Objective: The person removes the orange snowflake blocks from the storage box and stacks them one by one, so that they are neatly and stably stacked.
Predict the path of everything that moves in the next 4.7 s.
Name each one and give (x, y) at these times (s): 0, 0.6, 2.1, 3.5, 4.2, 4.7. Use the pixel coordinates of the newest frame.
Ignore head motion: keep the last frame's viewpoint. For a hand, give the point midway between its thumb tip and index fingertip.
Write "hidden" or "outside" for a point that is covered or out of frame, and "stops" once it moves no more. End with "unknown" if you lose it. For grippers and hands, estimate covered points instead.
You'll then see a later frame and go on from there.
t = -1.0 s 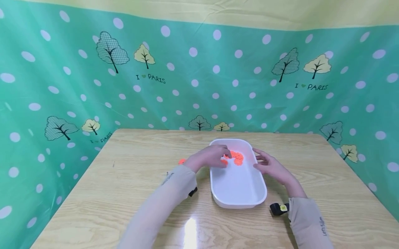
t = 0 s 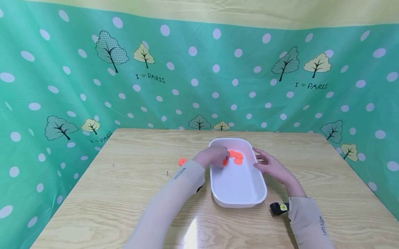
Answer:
orange snowflake block: (225, 163) (224, 164) (225, 163) (215, 154) (199, 153) (191, 157)
left hand: (222, 165) (220, 165) (221, 166) (216, 157) (200, 155) (190, 160)

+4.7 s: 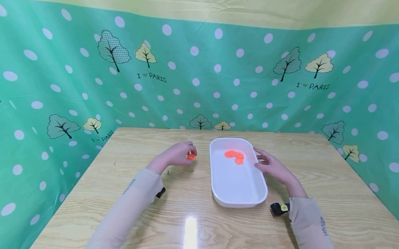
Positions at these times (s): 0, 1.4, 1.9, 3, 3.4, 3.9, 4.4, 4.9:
orange snowflake block: (191, 157) (185, 160) stops
left hand: (191, 160) (183, 165) (183, 164) (215, 157) (227, 161) (233, 164) (235, 165) (238, 164)

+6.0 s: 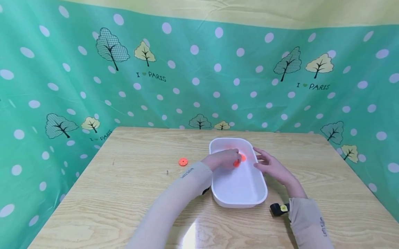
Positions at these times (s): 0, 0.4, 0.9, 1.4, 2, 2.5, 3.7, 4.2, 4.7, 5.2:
orange snowflake block: (236, 164) (235, 164) (235, 166) (234, 165) (229, 162) (218, 159) (188, 156) (184, 159) stops
left hand: (235, 165) (235, 166) (233, 168) (232, 169) (229, 165) (219, 161) (189, 158) (183, 161) stops

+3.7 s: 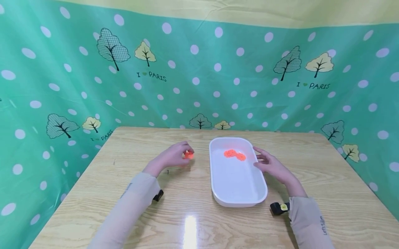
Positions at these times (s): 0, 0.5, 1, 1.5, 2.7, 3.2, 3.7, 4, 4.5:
left hand: (189, 158) (184, 161) (183, 162) (184, 161) (215, 154) (229, 159) (237, 161) (241, 162) (241, 163)

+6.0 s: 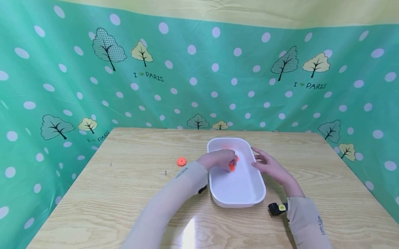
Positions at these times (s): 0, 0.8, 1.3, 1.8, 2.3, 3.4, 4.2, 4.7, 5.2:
orange snowflake block: (233, 166) (233, 168) (232, 167) (234, 164) (226, 158) (200, 151) (183, 157) (183, 160) (182, 161)
left hand: (230, 170) (231, 171) (231, 169) (233, 166) (225, 160) (198, 153) (182, 158) (182, 162) (181, 162)

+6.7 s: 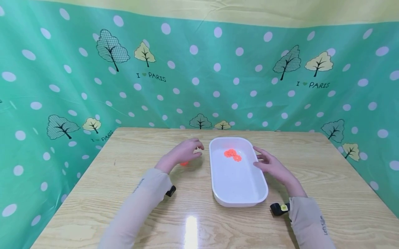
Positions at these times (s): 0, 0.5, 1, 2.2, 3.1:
left hand: (200, 153) (213, 152) (227, 158) (236, 161) (235, 163)

